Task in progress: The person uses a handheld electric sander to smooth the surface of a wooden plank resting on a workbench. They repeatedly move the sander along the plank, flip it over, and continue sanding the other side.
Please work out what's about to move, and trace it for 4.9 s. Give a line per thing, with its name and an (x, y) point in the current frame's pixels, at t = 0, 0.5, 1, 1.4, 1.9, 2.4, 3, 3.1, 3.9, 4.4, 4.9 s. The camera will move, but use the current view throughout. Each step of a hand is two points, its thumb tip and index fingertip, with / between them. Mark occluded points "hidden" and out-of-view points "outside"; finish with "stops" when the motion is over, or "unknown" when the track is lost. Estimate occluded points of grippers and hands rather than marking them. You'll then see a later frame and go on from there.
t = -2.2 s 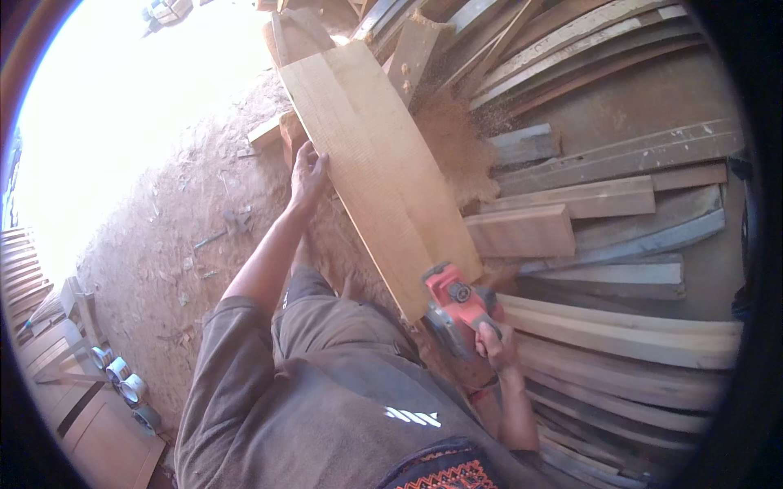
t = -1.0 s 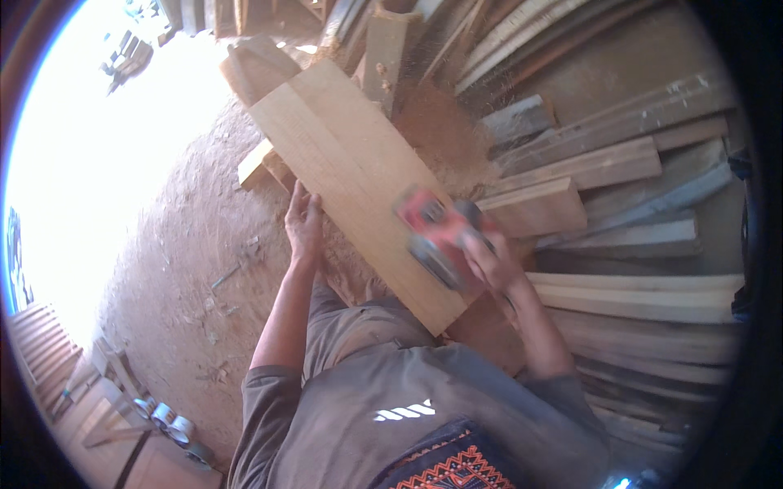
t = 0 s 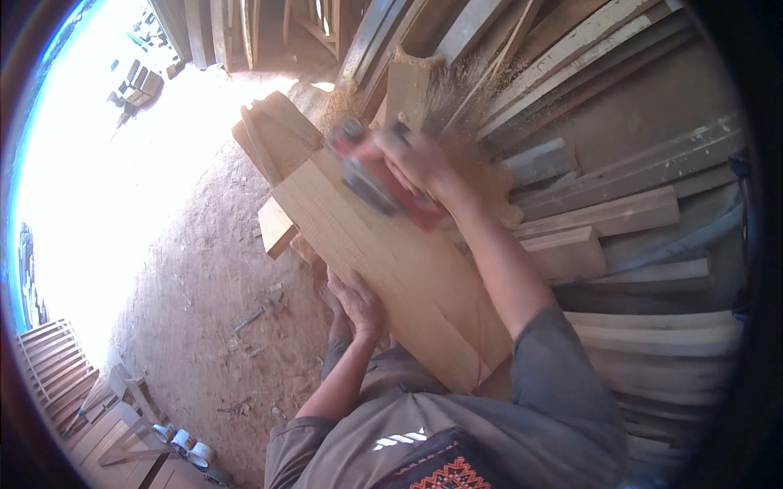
red electric hand planer: (379, 174) (460, 314) (453, 323) (310, 167) (479, 377) (395, 300) (477, 398) (477, 391) (298, 179) (488, 372) (368, 239)
left hand: (354, 272)/(331, 264) (345, 260)/(323, 251) (351, 274)/(334, 256) (363, 280)/(344, 261) (298, 367)/(286, 365) (300, 373)/(301, 368) (319, 392)/(319, 389) (326, 387)/(326, 383) (297, 376)/(298, 371) (317, 359)/(318, 355) (297, 372)/(300, 367)
right hand: (380, 138)/(373, 158) (484, 318)/(474, 318) (478, 325)/(484, 344) (300, 119)/(300, 144) (501, 383)/(503, 399) (404, 273)/(406, 293) (501, 406)/(504, 418) (501, 402)/(503, 414) (285, 121)/(288, 152) (514, 377)/(511, 393) (384, 205)/(401, 235)

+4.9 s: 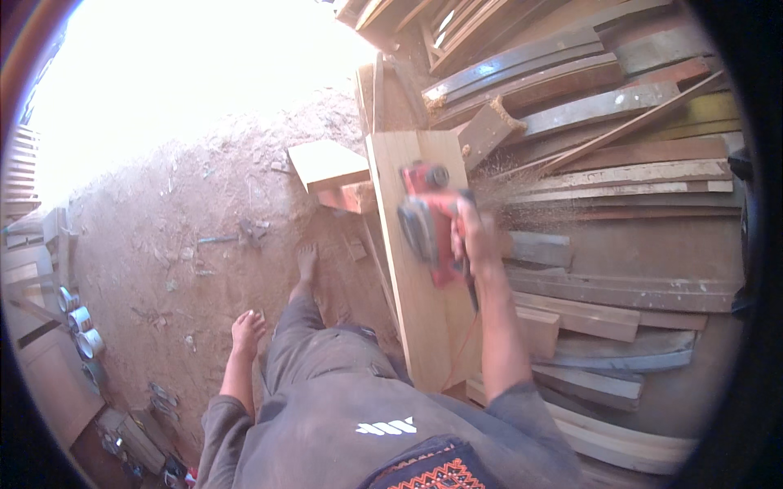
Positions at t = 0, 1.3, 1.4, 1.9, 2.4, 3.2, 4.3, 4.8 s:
red electric hand planer: (431, 220) (464, 423) (464, 422) (471, 406) (460, 404) (455, 421) (427, 366) (413, 305)
wide pale wooden plank: (427, 267) (412, 296) (412, 290) (457, 302) (518, 297) (433, 277) (429, 260) (429, 260)
left hand: (251, 312)/(253, 309) (378, 357)/(372, 352) (380, 356)/(382, 354) (428, 369)/(443, 355) (528, 428)/(541, 367) (410, 348)/(417, 338) (252, 365)/(239, 354) (282, 340)/(271, 322)
right hand: (462, 201)/(457, 232) (492, 423)/(475, 424) (494, 422)/(475, 423) (499, 407)/(483, 406) (486, 406)/(475, 404) (475, 428)/(461, 427) (450, 364)/(447, 375) (437, 275)/(433, 297)

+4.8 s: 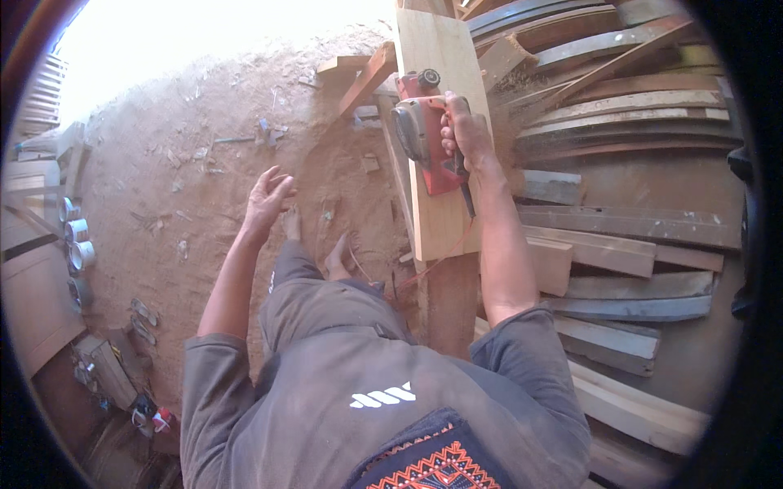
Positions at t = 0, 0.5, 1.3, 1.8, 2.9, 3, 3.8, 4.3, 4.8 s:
red electric hand planer: (428, 130) (432, 235) (453, 259) (435, 66) (419, 12) (418, 18) (414, 65) (434, 89) (432, 26)
left hand: (283, 187)/(275, 178) (234, 245)/(235, 246) (285, 200)/(285, 198) (417, 183)/(404, 179) (297, 136)/(297, 142) (290, 139)/(290, 145) (265, 201)/(267, 205) (264, 178)/(266, 183) (366, 89)/(365, 92)
right hand: (452, 94)/(448, 124) (457, 240)/(452, 265) (479, 270)/(469, 292) (457, 49)/(454, 72) outside/(426, 11) outside/(426, 15) (442, 45)/(437, 68) (460, 85)/(458, 109) (454, 9)/(448, 29)

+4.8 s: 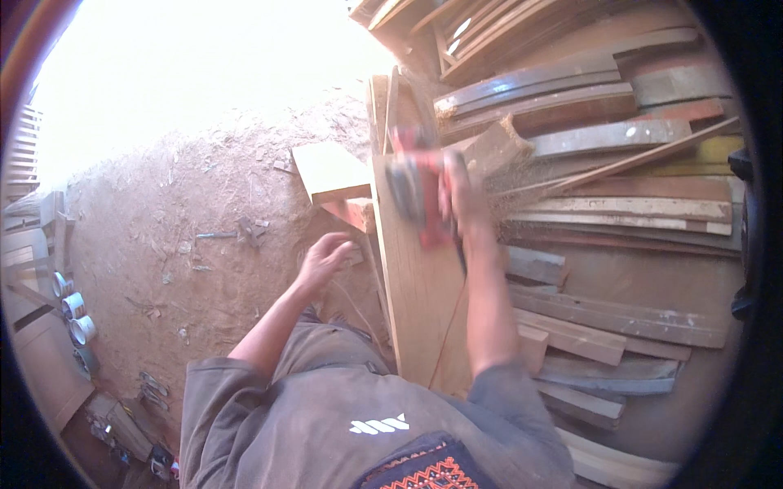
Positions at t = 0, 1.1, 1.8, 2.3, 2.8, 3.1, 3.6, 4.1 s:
red electric hand planer: (421, 186) (443, 156) (446, 409) (450, 425) (451, 418) (451, 426) (446, 418) (448, 419)
wide pale wooden plank: (426, 271) (426, 271) (426, 271) (427, 291) (423, 275) (414, 289) (500, 318) (521, 298)
left hand: (346, 244)/(345, 236) (369, 238)/(361, 221) (377, 335)/(378, 336) (393, 365)/(377, 357) (400, 357)/(387, 350) (386, 364)/(388, 356) (477, 439)/(505, 381) (515, 443)/(540, 375)
right hand: (450, 159)/(440, 187) (464, 133)/(445, 147) (460, 418)/(446, 423) (459, 432)/(447, 433) (468, 426)/(453, 427) (470, 431)/(455, 433) (468, 425)/(457, 421) (465, 423)/(453, 422)

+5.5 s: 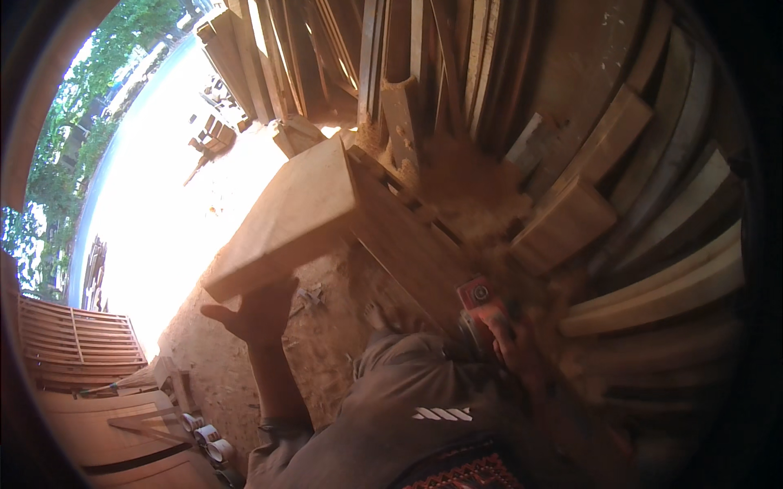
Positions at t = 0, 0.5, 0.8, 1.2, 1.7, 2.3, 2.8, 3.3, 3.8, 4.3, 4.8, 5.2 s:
red electric hand planer: (485, 315) (519, 333) (474, 330) (395, 279) (407, 277) (305, 184) (353, 221) (308, 158) (470, 300) (370, 198) (319, 152) (421, 269)
wide pale wooden plank: (291, 218) (385, 217) (381, 208) stops
left hand: (203, 305)/(256, 258) (393, 293)/(409, 301) (354, 312)/(362, 317) (334, 385)/(342, 388) (317, 357)/(324, 357) (304, 336)/(311, 338) (313, 338)/(319, 342) (303, 207)/(306, 208) (324, 201)/(320, 194) (333, 208)/(322, 199) (324, 205)/(310, 197) (317, 174)/(303, 158)
right hand: (496, 326)/(493, 334) (538, 336)/(528, 349) (495, 342)/(498, 356) (405, 266)/(419, 286) (423, 270)/(435, 292) (302, 159)/(313, 176) (360, 211)/(373, 230) (304, 135)/(308, 153) (491, 301)/(497, 325) (380, 186)/(393, 206) (318, 131)/(325, 149) (437, 266)/(437, 283)

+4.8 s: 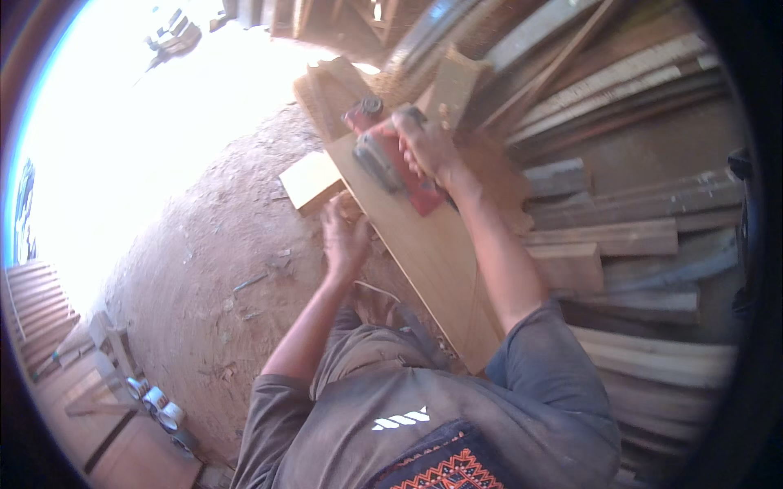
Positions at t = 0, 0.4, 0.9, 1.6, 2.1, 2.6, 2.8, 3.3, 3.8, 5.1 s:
red electric hand planer: (391, 153) (486, 343) (516, 389) (512, 390) (510, 386) (507, 376) (509, 376) (510, 375) (508, 383) (509, 382)
wide pale wooden plank: (426, 244) (431, 226) (444, 274) (440, 289) (417, 268) (450, 268) (457, 269) (444, 272) (413, 280) (444, 298)
left hand: (362, 215)/(338, 193) (350, 156)/(331, 123) (329, 318)/(291, 291) (389, 358)/(382, 352) (401, 341)/(399, 333) (457, 367)/(432, 356) (468, 370)/(444, 358) (457, 370)/(440, 350) (383, 349)/(392, 341) (417, 355)/(424, 333)
right hand: (401, 121)/(398, 148) (509, 351)/(495, 357) (531, 398)/(518, 399) (530, 391)/(517, 394) (526, 384)/(514, 387) (529, 378)/(515, 383) (530, 375)/(516, 380) (534, 374)/(520, 379) (525, 380)/(512, 384) (523, 382)/(510, 384)

